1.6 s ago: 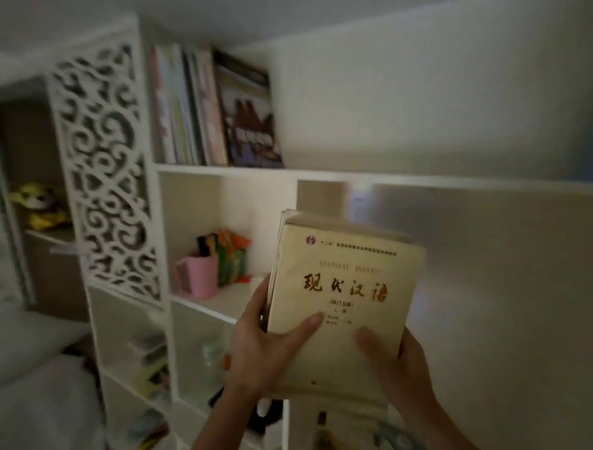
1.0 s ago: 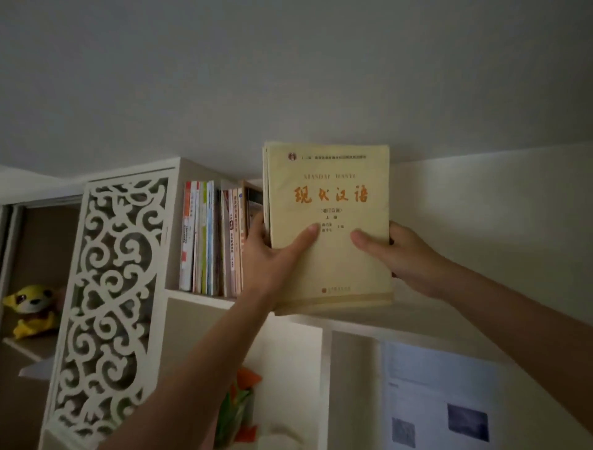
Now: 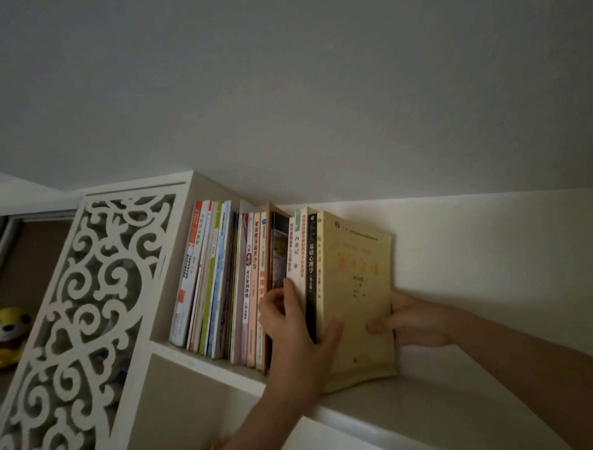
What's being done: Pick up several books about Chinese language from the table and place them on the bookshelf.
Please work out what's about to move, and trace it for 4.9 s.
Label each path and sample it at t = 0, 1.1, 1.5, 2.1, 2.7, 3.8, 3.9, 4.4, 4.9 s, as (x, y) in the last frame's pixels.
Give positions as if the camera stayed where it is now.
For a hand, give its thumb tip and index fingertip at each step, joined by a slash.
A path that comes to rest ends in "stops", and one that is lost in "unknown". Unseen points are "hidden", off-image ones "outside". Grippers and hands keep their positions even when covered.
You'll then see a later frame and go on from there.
stack of books with cream Modern Chinese cover: (345, 299) (324, 298) (346, 308) hidden hidden hidden hidden hidden hidden
left hand: (342, 318)/(286, 271) (292, 362)/(306, 286) (354, 434)/(368, 389) unknown
right hand: (367, 334)/(347, 303) (306, 383)/(336, 288) (395, 425)/(384, 401) unknown

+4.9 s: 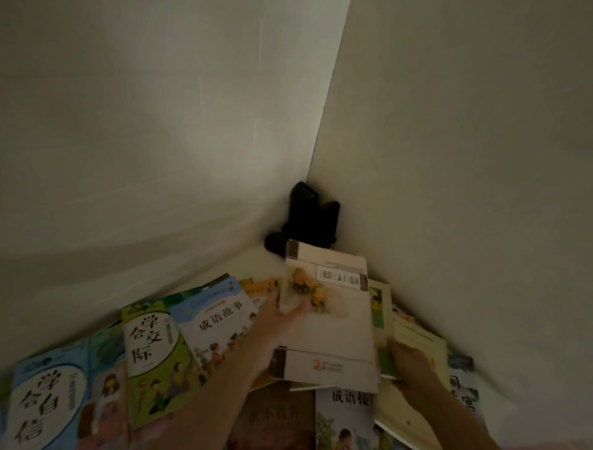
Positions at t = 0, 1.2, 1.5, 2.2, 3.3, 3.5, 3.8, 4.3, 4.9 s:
white book with brown corners: (326, 315) (323, 346) (316, 363) (305, 388) hidden hidden hidden hidden hidden
cream Modern Chinese textbook: (415, 376) (415, 376) (417, 384) (374, 385) (214, 344) (134, 346) (106, 381) (130, 371) hidden
left hand: (314, 296)/(305, 286) (311, 331)/(298, 325) (313, 349)/(297, 335) (300, 340)/(294, 349) (169, 409)/(130, 346) (50, 415)/outside (39, 441)/(6, 389) (61, 444)/(37, 391) unknown
right hand: (386, 337)/(381, 349) (354, 345)/(354, 369) (373, 423)/(402, 375) (344, 424)/(359, 374) (210, 390)/(237, 334) (121, 395)/(158, 324) (95, 419)/(132, 346) (109, 422)/(154, 341) unknown

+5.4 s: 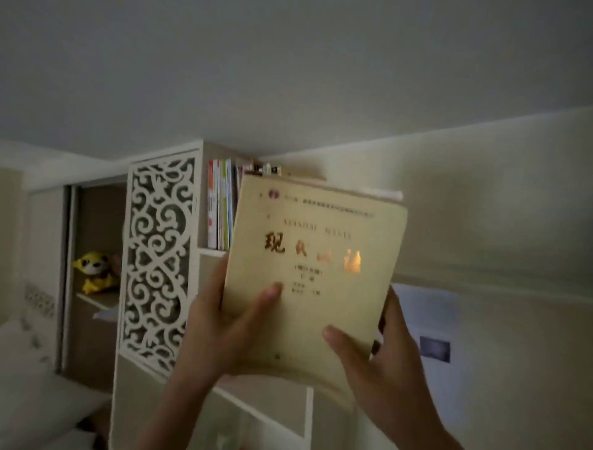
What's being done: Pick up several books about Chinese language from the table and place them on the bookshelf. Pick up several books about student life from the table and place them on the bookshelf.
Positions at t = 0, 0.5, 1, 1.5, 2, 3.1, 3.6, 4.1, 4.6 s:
cream Modern Chinese textbook: (310, 283) (347, 192) (347, 212) (318, 214) (314, 215) (317, 215) (316, 216) (312, 214) hidden
left hand: (278, 291)/(255, 253) (330, 194)/(312, 177) (318, 229)/(309, 197) (315, 228)/(290, 194) (304, 237)/(293, 197) (301, 208)/(292, 176) (313, 234)/(298, 186) (314, 244)/(307, 206) outside
right hand: (326, 333)/(359, 277) (362, 214)/(376, 180) (367, 240)/(368, 208) (331, 232)/(325, 210) (316, 220)/(330, 199) (325, 180)/(339, 169) (311, 219)/(333, 206) (303, 243)/(312, 227) outside

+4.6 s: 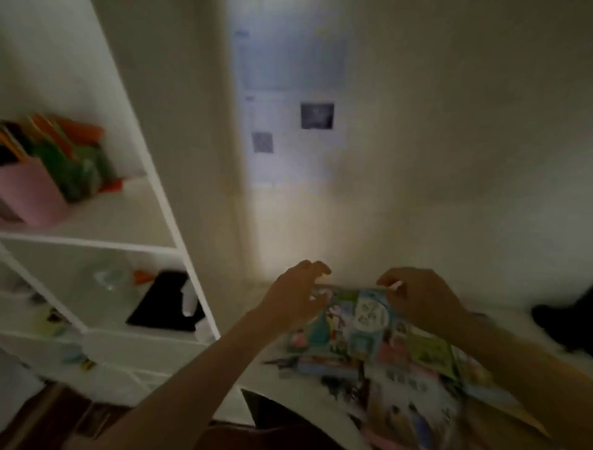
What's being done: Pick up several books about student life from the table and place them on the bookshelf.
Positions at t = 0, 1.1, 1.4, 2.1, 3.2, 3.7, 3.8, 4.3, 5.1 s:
teal children's book with clock and stairs: (320, 329) (343, 298) (375, 343) (342, 328) (430, 350) (404, 384) (390, 376) (342, 381) hidden
blue children's book with white oval: (378, 325) (391, 333) (378, 316) (348, 279) (423, 295) hidden hidden hidden hidden
blue idiom story book: hidden (475, 346) (475, 346) (475, 346) (519, 347) (424, 341) (410, 333) (354, 334) hidden
pink idiom crossword book: (408, 404) (408, 404) (408, 404) (408, 404) (408, 404) (408, 404) (413, 402) (438, 391) (342, 331)
cream book with red title: hidden hidden hidden (390, 302) (390, 302) (390, 302) (390, 302) (390, 302) (391, 334)
left hand: (326, 291)/(330, 269) (328, 296)/(323, 282) (359, 335)/(345, 320) (341, 306)/(325, 294) (424, 323)/(405, 305) (417, 330)/(402, 323) (404, 324)/(395, 323) (351, 326)/(348, 324) (344, 316)/(335, 305)
right hand: (382, 290)/(379, 288) (399, 343)/(399, 353) (390, 348)/(395, 345) (354, 338)/(360, 333) (552, 357)/(550, 357) unknown

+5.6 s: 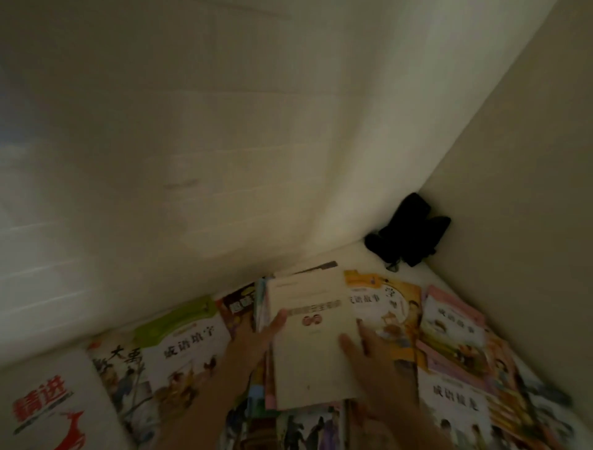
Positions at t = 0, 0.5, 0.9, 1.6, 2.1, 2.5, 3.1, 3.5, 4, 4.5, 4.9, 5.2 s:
cream book with red title: (313, 336) (303, 332) (298, 330) (296, 330) (303, 325) (308, 320) hidden hidden hidden hidden hidden hidden
orange idiom story book: (378, 320) (368, 316) (359, 307) (357, 293) (282, 330) (268, 339) (275, 342) (243, 342) hidden hidden hidden hidden
yellow children's book with white oval: (329, 307) (329, 307) (329, 307) (329, 307) (329, 307) (339, 312) (345, 301) (293, 340) (290, 342) (287, 344) (288, 341) (281, 317)
left hand: (287, 311)/(266, 305) (292, 325)/(271, 300) (282, 316)/(270, 306) (281, 317)/(265, 303) (282, 303)/(271, 299) (265, 327)/(256, 307) (274, 324)/(258, 306) (269, 302)/(258, 312) (268, 363)/(246, 312) (278, 362)/(219, 315) (279, 370)/(237, 320) (256, 340)/(218, 286)
right hand: (339, 332)/(340, 326) (368, 340)/(392, 332) (397, 318)/(392, 319) (360, 297)/(357, 289) (295, 333)/(296, 315) (335, 324)/(372, 296) (363, 277)/(365, 284) (318, 313)/(311, 317) (298, 347)/(318, 295) (285, 361)/(297, 329) (298, 357)/(303, 349) (291, 350)/(304, 286)

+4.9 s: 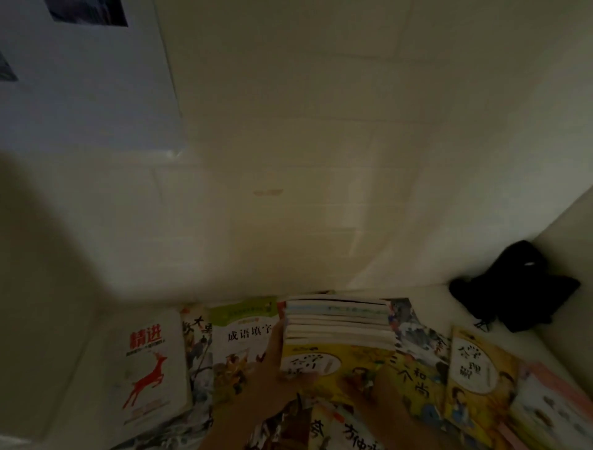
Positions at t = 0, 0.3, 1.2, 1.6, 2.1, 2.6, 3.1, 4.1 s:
yellow children's book with white oval: (335, 360) (325, 334) hidden hidden hidden hidden hidden hidden
pink idiom story book: (554, 410) hidden hidden hidden hidden hidden hidden outside
left hand: (320, 385)/(293, 324) (301, 340)/(280, 282) unknown
right hand: (341, 378)/(351, 376) (333, 366)/(360, 308) unknown

